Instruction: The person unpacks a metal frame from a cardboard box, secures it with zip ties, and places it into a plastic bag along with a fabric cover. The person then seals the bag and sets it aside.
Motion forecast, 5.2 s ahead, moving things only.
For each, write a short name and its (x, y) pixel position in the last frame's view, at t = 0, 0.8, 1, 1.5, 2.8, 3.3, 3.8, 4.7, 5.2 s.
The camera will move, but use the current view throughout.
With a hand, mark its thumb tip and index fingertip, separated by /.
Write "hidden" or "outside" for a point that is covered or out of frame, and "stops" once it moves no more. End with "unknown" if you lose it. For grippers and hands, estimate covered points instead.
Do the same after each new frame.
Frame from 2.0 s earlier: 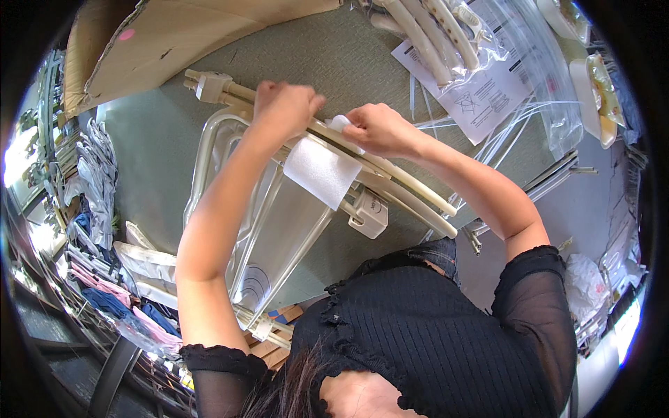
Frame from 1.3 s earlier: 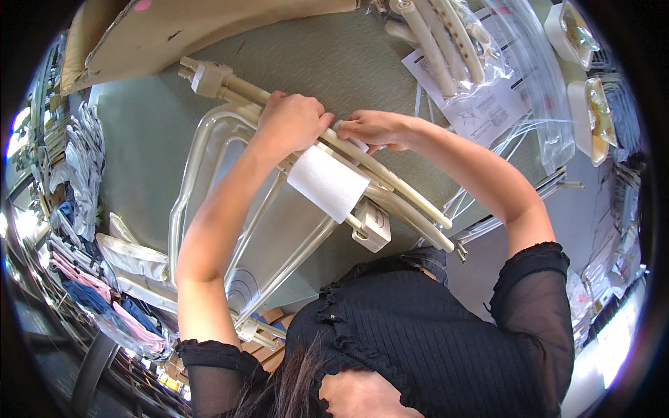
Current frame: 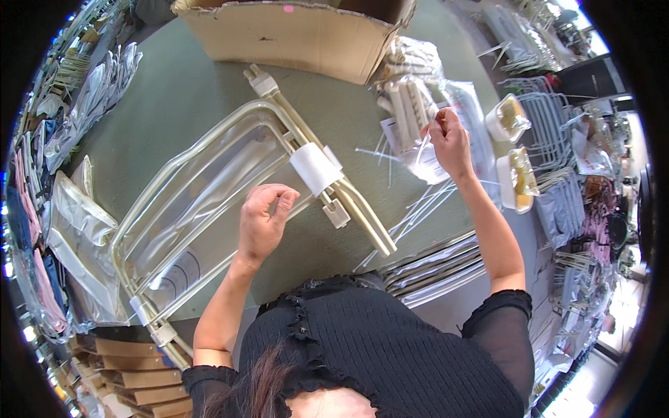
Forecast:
folded cream metal frame: (217, 204) (217, 204) (217, 204) (217, 204) (229, 203) (230, 203) (230, 194) stops
white foam wrap: (315, 168) (315, 168) (315, 168) (315, 168) (318, 171) (319, 167) (317, 154) (318, 145) (322, 149)
white zip tie: (425, 142) (400, 197) (395, 179) (409, 132) (335, 151) (342, 136) (356, 128) (354, 132) (359, 135)
left hand: (294, 193)/(295, 194) (347, 236)/(350, 238) (342, 228)/(346, 229) (302, 191)/(305, 188) (311, 184)/(312, 182) (313, 186)/(313, 184) (315, 178)/(315, 176) (308, 176)/(312, 175) (303, 185)/(303, 175)
right hand: (432, 123)/(433, 122) (431, 165)/(424, 167) (369, 199)/(364, 197) (395, 131)/(394, 132) (344, 160)/(343, 164) (332, 157)/(330, 172) (332, 149)/(326, 163) (331, 146)/(329, 156) (332, 152)/(332, 159)

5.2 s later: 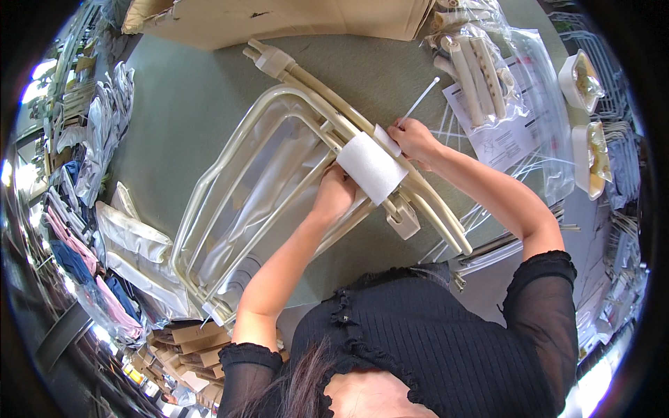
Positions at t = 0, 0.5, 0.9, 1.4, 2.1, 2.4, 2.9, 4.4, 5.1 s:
white zip tie: (416, 103) (410, 133) (385, 148) (386, 153) (384, 152) (387, 153) (388, 161) (381, 173) (383, 172)
left hand: (357, 175)/(356, 161) (351, 194)/(346, 196) (357, 183)/(357, 190) (381, 162)/(378, 161) (380, 159)/(376, 159) (385, 158)/(379, 159) (381, 166)/(379, 158) (387, 186)/(381, 181) (388, 172)/(379, 196)
right hand: (386, 129)/(387, 134) (395, 140)/(392, 137) (389, 153)/(383, 148) (388, 154)/(385, 150) (389, 155)/(383, 147) (389, 156)/(383, 149) (392, 161)/(384, 156) (382, 175)/(390, 160) (381, 174)/(388, 156)

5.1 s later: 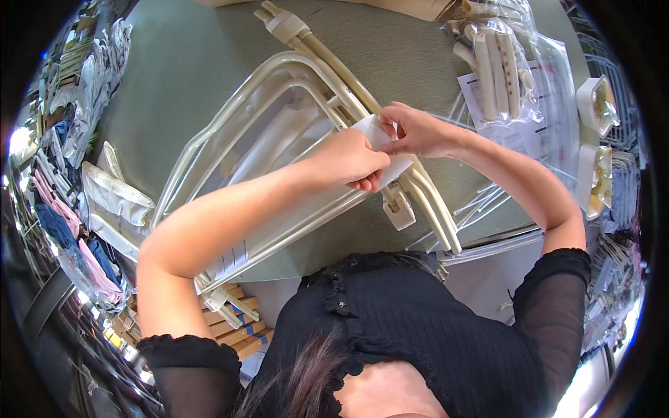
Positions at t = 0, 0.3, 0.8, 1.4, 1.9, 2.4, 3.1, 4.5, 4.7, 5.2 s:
folded cream metal frame: (267, 167) (267, 167) (267, 167) (267, 167) (267, 167) (267, 167) (267, 167) (258, 201) (233, 216) (211, 227)
white foam wrap: (385, 152) (380, 154) (375, 150) (372, 149) (380, 159) (379, 149) (376, 147) (335, 175) (244, 178) (134, 246)
white zip tie: (385, 153) (377, 151) (372, 154) (382, 150) (385, 148) (382, 147) (382, 145) (348, 151) (250, 138) (132, 159)
left hand: (391, 154)/(377, 177) (377, 158)/(371, 168) (347, 157)/(348, 171) (371, 160)/(375, 160) (385, 125)/(367, 146) (373, 154)/(364, 161) (375, 158)/(369, 164) (272, 323)/(271, 321) (278, 328)/(278, 325) (309, 305)/(309, 296)
right hand: (382, 154)/(392, 136) (379, 153)/(386, 132) (379, 167)/(392, 133) (379, 170)/(402, 127) (389, 154)/(396, 129) (378, 150)/(393, 129) (385, 131)/(389, 96) (480, 112)/(480, 103) (416, 55)/(417, 51) (267, 212)/(266, 199)

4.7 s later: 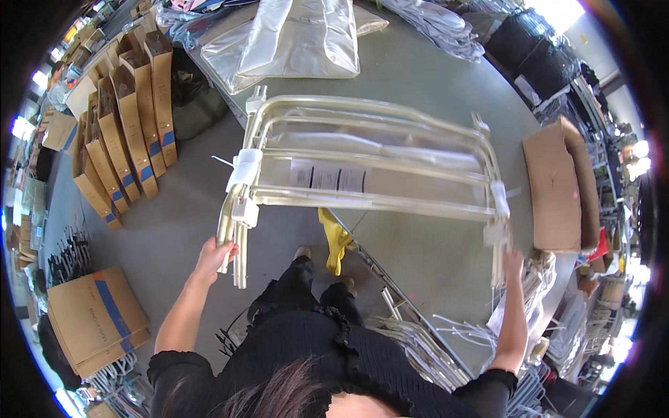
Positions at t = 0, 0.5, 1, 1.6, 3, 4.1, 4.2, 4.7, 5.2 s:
folded cream metal frame: (371, 162) (408, 152) (399, 136) (522, 143) (522, 143) (522, 143) (522, 143) (522, 143) (378, 262)
white foam wrap: (500, 199) (514, 135) (473, 77) (497, 94) hidden hidden hidden hidden hidden
white zip tie: (505, 195) (518, 132) (486, 85) hidden hidden hidden hidden hidden hidden
cream satin fabric cover: (303, 37) (303, 37) (309, 38) (298, 33) (399, 136) (396, 139) (400, 136) (406, 144) (401, 148)
left hand: (235, 242)/(235, 240) (323, 272)/(323, 267) (258, 73)/(252, 77) (216, 29)/(222, 32) (312, 74)/(320, 89) (318, 83)/(324, 99) (316, 82)/(323, 98) (323, 102)/(323, 105) (299, 103)/(297, 113)
right hand: (510, 256)/(511, 256) (430, 204)/(430, 200) (354, 129)/(355, 130) (378, 79)/(363, 86) (399, 244)/(391, 231) (391, 243)/(385, 235) (389, 243)/(383, 234) (364, 220)/(360, 222) (361, 264)/(365, 270)

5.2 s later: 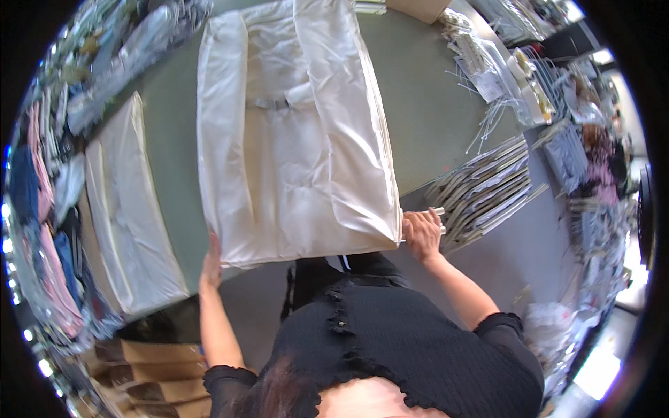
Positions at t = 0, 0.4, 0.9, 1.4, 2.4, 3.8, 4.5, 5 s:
folded cream metal frame: (431, 219) (328, 45) (280, 318) stops
cream satin fabric cover: (293, 136) (322, 159) (313, 133) stops
large clear plastic bag with red print: hidden hidden (248, 253) (250, 220) (300, 389) (233, 12) (326, 159) (255, 19)
left hand: (210, 234)/(218, 234) (244, 252)/(258, 250) (356, 350)/(360, 349) (426, 340)/(429, 339) (297, 392)/(284, 410) unknown
right hand: (404, 218)/(407, 213) (446, 208)/(447, 206) (315, 255)/(319, 249) (271, 207)/(267, 201) (312, 330)/(316, 324) unknown

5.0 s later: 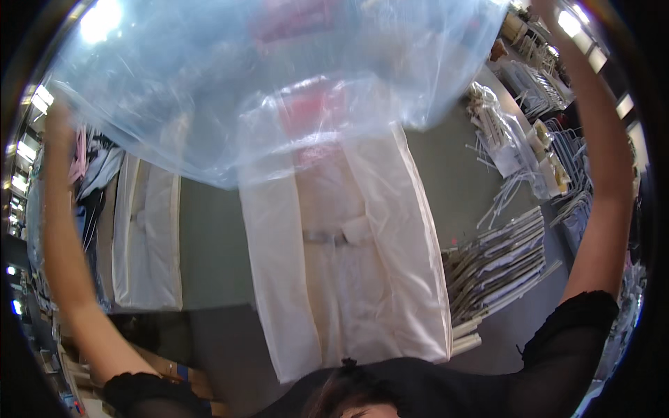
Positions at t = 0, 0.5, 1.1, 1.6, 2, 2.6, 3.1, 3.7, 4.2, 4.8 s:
folded cream metal frame: (465, 339) (465, 339) (465, 339) (465, 339) (398, 96) (447, 291) (453, 308) (451, 297) (449, 287) (453, 309)
cream satin fabric cover: (340, 235) (340, 235) (340, 235) (340, 235) (338, 173) (320, 207) (327, 214) (329, 211) (348, 209) (336, 206)
large clear plastic bag with red print: (282, 78) (321, 79) (259, 69) (262, 74) (290, 72) (332, 120) (326, 141) (327, 154) (362, 164) (342, 145)
left hand: (113, 151)/(117, 146) (203, 107)/(209, 100) (208, 76)/(212, 75) (196, 78)/(196, 76) (189, 116)/(193, 121) (194, 200)/(209, 200) (220, 238)/(227, 234) (211, 226)/(207, 222) (203, 209)/(195, 206) (196, 229)/(162, 222)
right hand: (466, 120)/(462, 112) (447, 84)/(441, 74) (452, 79)/(457, 78) (434, 103)/(432, 101) (412, 100)/(411, 105) (427, 196)/(425, 187) (435, 186)/(429, 184) unknown

